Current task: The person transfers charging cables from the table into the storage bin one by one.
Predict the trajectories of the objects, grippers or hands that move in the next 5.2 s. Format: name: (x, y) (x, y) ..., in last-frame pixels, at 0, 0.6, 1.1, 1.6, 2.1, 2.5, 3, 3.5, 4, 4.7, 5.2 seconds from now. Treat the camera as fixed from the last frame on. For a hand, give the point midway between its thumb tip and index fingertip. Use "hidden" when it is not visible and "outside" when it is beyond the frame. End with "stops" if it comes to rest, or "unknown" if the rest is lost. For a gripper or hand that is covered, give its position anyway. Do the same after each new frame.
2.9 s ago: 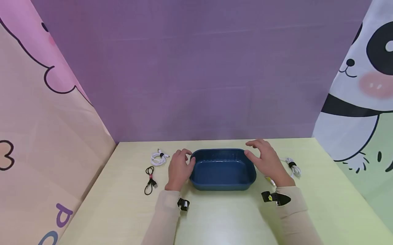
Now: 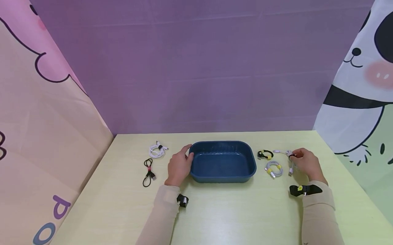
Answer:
white cable with black tie: (290, 157) (291, 156) (291, 157) (291, 156) (291, 155) (291, 153) (290, 151) (289, 150) (288, 148) (287, 147) (284, 146)
right hand: (284, 155) (284, 156) (284, 156) (284, 156) (283, 154) (283, 151) (282, 149) (281, 148) (280, 147) (279, 145) (277, 144)

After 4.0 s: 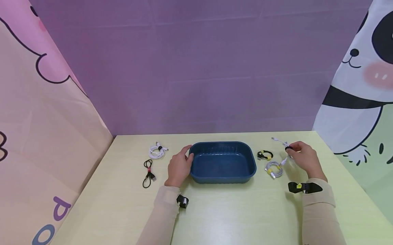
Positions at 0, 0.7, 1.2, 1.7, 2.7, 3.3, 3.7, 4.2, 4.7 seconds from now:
white cable with black tie: (288, 148) (286, 147) (284, 146) (282, 146) (281, 146) (279, 146) (277, 145) (275, 144) (273, 145)
right hand: (280, 147) (278, 145) (276, 145) (274, 145) (273, 145) (271, 144) (269, 144) stops

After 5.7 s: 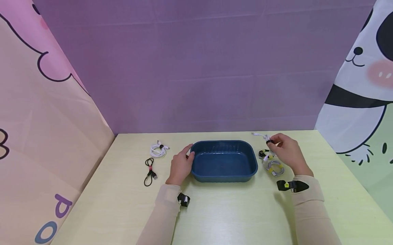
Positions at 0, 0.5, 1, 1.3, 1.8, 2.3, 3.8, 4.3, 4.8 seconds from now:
white cable with black tie: (269, 143) (266, 142) (264, 142) (263, 142) (261, 142) (260, 143) (254, 145) (253, 146) (251, 147)
right hand: (262, 141) (259, 141) (258, 141) (257, 141) (255, 141) (253, 141) (248, 144) (246, 144) (245, 145)

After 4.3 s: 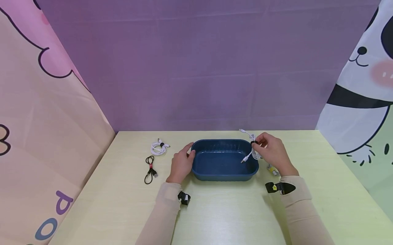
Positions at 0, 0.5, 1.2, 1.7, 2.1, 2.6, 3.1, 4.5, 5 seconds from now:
white cable with black tie: (254, 145) (252, 146) (250, 148) (248, 149) (248, 150) (247, 150) (245, 152) (242, 156) (242, 157)
right hand: (247, 143) (246, 144) (244, 146) (243, 147) (242, 148) (241, 148) (239, 150) (235, 154) (235, 155)

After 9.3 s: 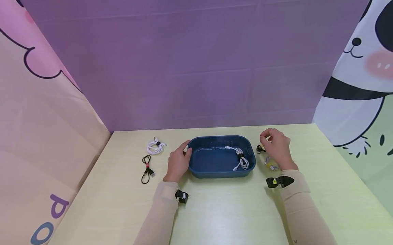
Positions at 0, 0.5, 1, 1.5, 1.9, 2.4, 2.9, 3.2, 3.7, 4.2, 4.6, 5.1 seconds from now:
right hand: (254, 136) (260, 138) (259, 143) (257, 146) (256, 148) (255, 149) (256, 151) (256, 151) (257, 151) (257, 148) (258, 145) (258, 144)

